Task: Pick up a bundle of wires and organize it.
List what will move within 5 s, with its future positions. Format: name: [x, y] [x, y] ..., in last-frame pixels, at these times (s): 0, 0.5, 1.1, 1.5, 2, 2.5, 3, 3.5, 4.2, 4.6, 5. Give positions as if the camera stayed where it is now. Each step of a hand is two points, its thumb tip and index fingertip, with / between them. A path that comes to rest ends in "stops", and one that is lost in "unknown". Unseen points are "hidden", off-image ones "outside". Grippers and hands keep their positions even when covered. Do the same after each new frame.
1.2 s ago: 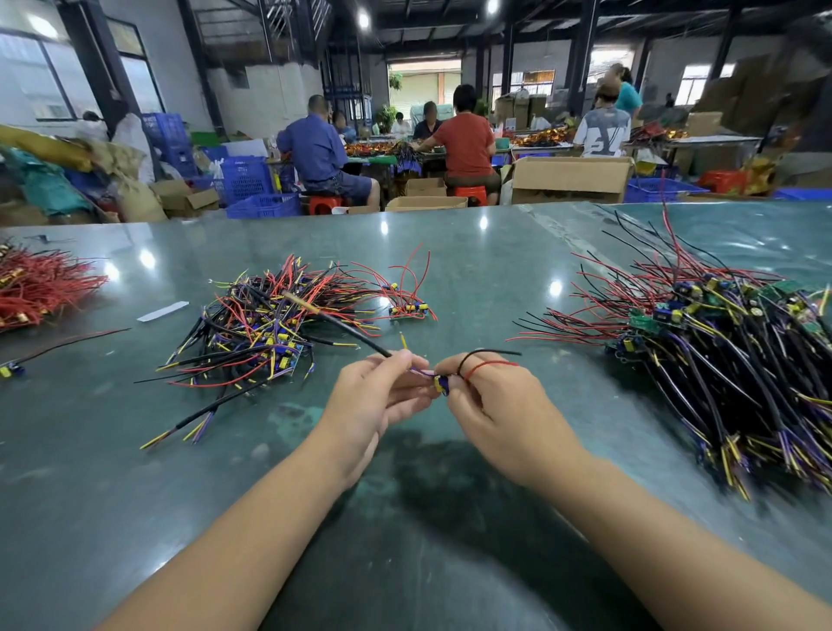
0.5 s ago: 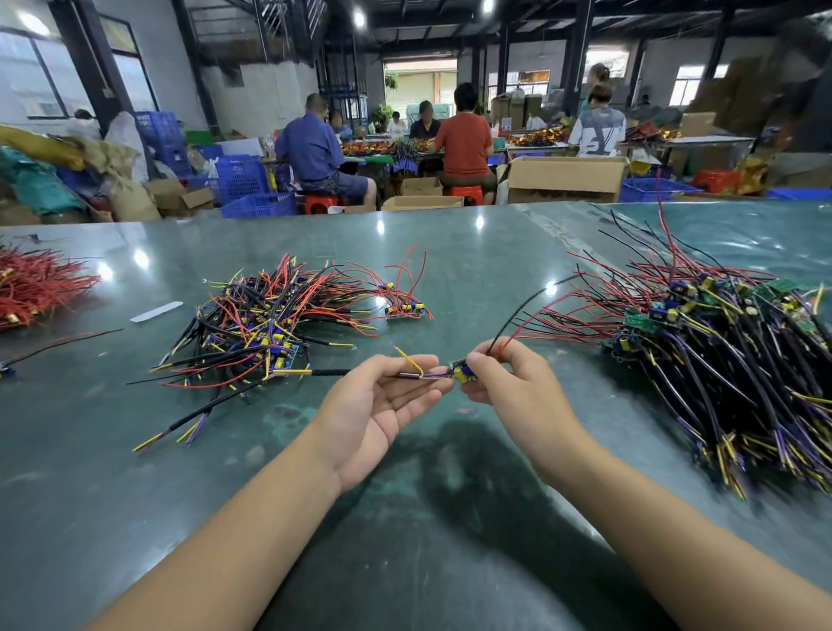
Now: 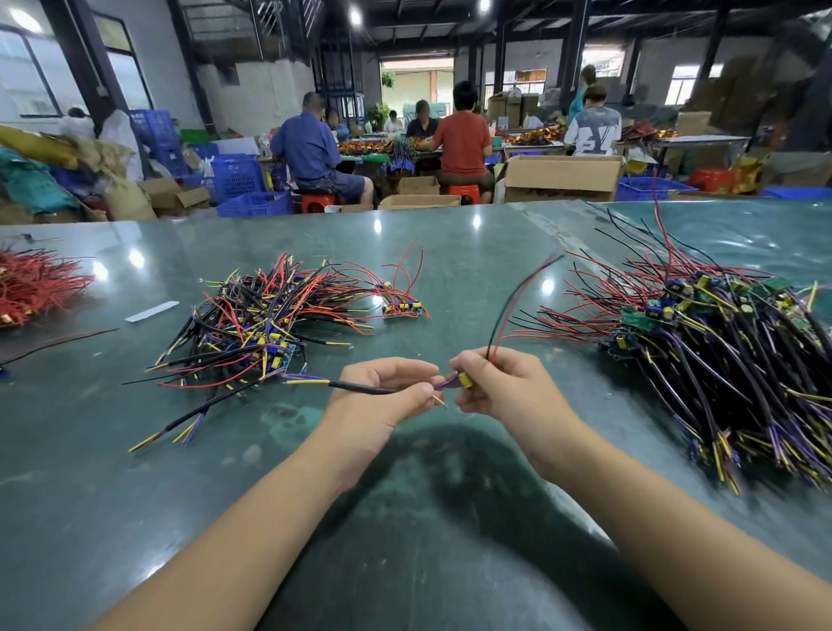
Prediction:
small circuit board with black cable and red and black wires: [460, 379] [472, 380] [462, 389] [470, 386] [478, 374] [477, 370] [452, 375] [447, 371] [439, 351] [437, 348] [417, 347]
left hand: [429, 392]/[437, 374] [429, 386]/[433, 383] [431, 369]/[431, 367] [426, 369]/[422, 369] [437, 376]/[435, 361] [440, 365]/[446, 380] [434, 373]/[446, 374] [421, 366]/[430, 372] [416, 359]/[425, 362] [414, 359]/[423, 359] [396, 357]/[404, 357]
right hand: [459, 357]/[450, 369] [440, 382]/[450, 377] [438, 370]/[460, 380] [432, 395]/[451, 382] [441, 387]/[452, 380] [451, 385]/[445, 369] [449, 370]/[445, 370] [462, 353]/[448, 359] [486, 338]/[459, 332] [503, 333]/[475, 330] [532, 327]/[507, 328]

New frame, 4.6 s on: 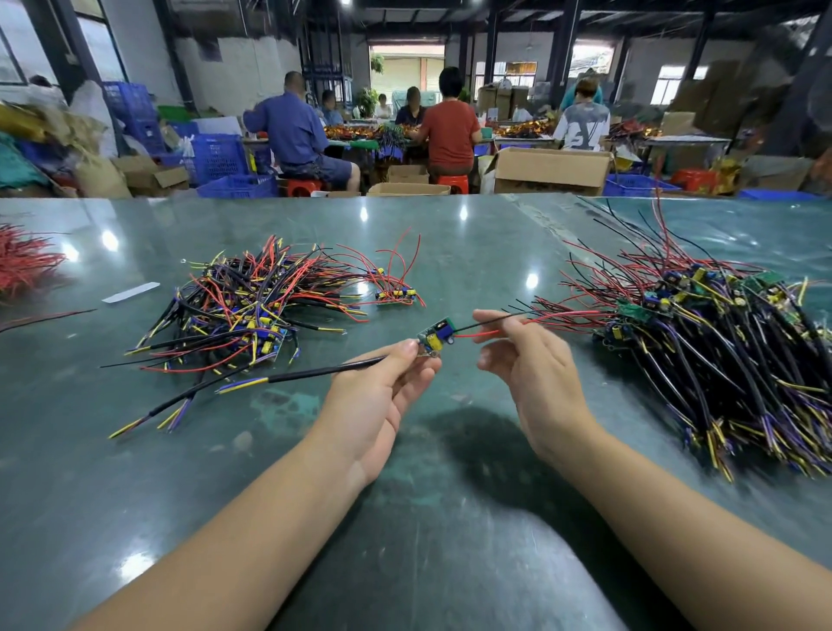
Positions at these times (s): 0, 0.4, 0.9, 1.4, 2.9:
small circuit board with black cable and red and black wires: [437, 336] [415, 335] [448, 345] [429, 343] [739, 199]
left hand: [413, 347]/[422, 346] [394, 344]/[402, 344] [423, 351]/[441, 354] [404, 347]/[415, 346] [387, 350]/[404, 338]
right hand: [503, 321]/[475, 318] [531, 317]/[507, 317] [551, 303]/[502, 311] [451, 357]/[435, 355] [736, 202]/[722, 205]

